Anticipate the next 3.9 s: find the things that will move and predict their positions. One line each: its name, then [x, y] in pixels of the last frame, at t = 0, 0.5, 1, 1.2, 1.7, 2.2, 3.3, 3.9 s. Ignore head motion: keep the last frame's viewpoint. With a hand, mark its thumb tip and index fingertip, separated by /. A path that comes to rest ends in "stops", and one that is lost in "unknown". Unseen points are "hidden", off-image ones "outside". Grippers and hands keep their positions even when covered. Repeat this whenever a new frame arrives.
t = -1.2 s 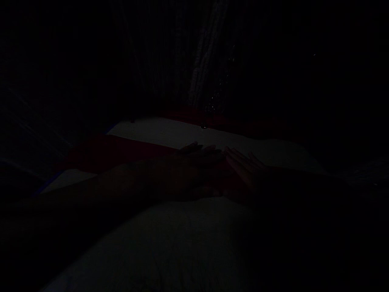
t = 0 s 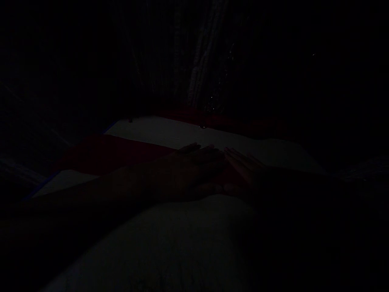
left hand: [222, 191]/[228, 162] [222, 196]/[228, 164] [221, 197]/[227, 164] [220, 197]/[227, 164] [221, 197]/[228, 164] [221, 197]/[228, 164] [221, 198]/[228, 164] [210, 183]/[217, 156]

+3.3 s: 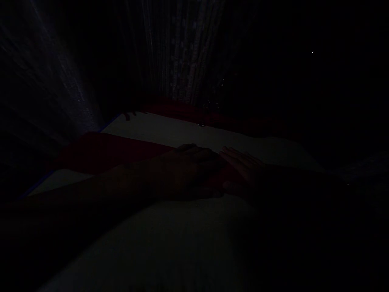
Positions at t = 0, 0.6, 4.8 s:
red and white striped cloth: [184, 174] [184, 174] [200, 154]
left hand: [220, 196]/[226, 162] [209, 181]/[215, 154] [160, 53]/[173, 65]
right hand: [223, 182]/[218, 154] [222, 179]/[216, 155] [188, 162]/[184, 139]

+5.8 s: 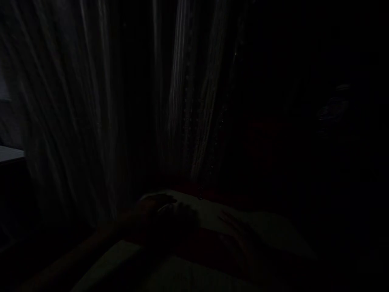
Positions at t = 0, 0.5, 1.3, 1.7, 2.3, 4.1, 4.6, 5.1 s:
left hand: [169, 208]/[174, 201] [215, 239]/[217, 225] [216, 241]/[217, 225] [222, 253]/[224, 224] [223, 265]/[221, 228] [224, 266]/[223, 228] [224, 267]/[222, 228] [223, 270]/[223, 229]
right hand: [223, 236]/[217, 218] [234, 245]/[228, 228] [234, 242]/[228, 228] [225, 251]/[223, 227] [226, 253]/[227, 222] [242, 239]/[239, 222] [236, 249]/[233, 225] [229, 254]/[228, 224]

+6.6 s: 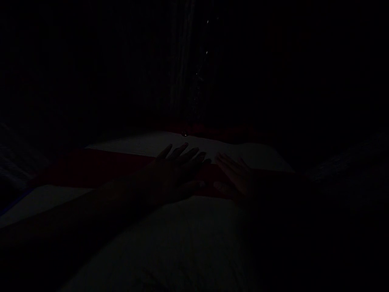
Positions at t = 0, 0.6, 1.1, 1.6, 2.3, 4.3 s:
left hand: [206, 187]/[205, 158] [206, 190]/[206, 159] [205, 193]/[210, 164] [207, 196]/[210, 163] [206, 198]/[210, 163] [218, 196]/[216, 161]
right hand: [217, 180]/[215, 157] [215, 183]/[213, 160] [213, 184]/[210, 161] [214, 182]/[211, 157] [216, 188]/[211, 163] [256, 173]/[248, 157]

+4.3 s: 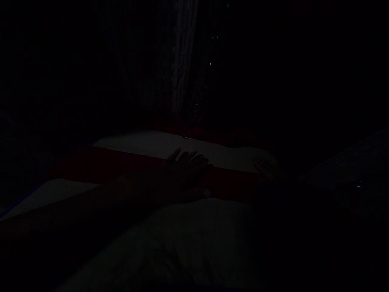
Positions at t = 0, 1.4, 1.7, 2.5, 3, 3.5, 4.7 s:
left hand: [214, 195]/[214, 163] [232, 173]/[227, 157] [245, 185]/[239, 164] unknown
right hand: [252, 175]/[245, 160] [239, 180]/[233, 165] [239, 180]/[233, 165] [239, 178]/[232, 164] [239, 177]/[234, 163] [226, 186]/[219, 167] [232, 186]/[228, 165]

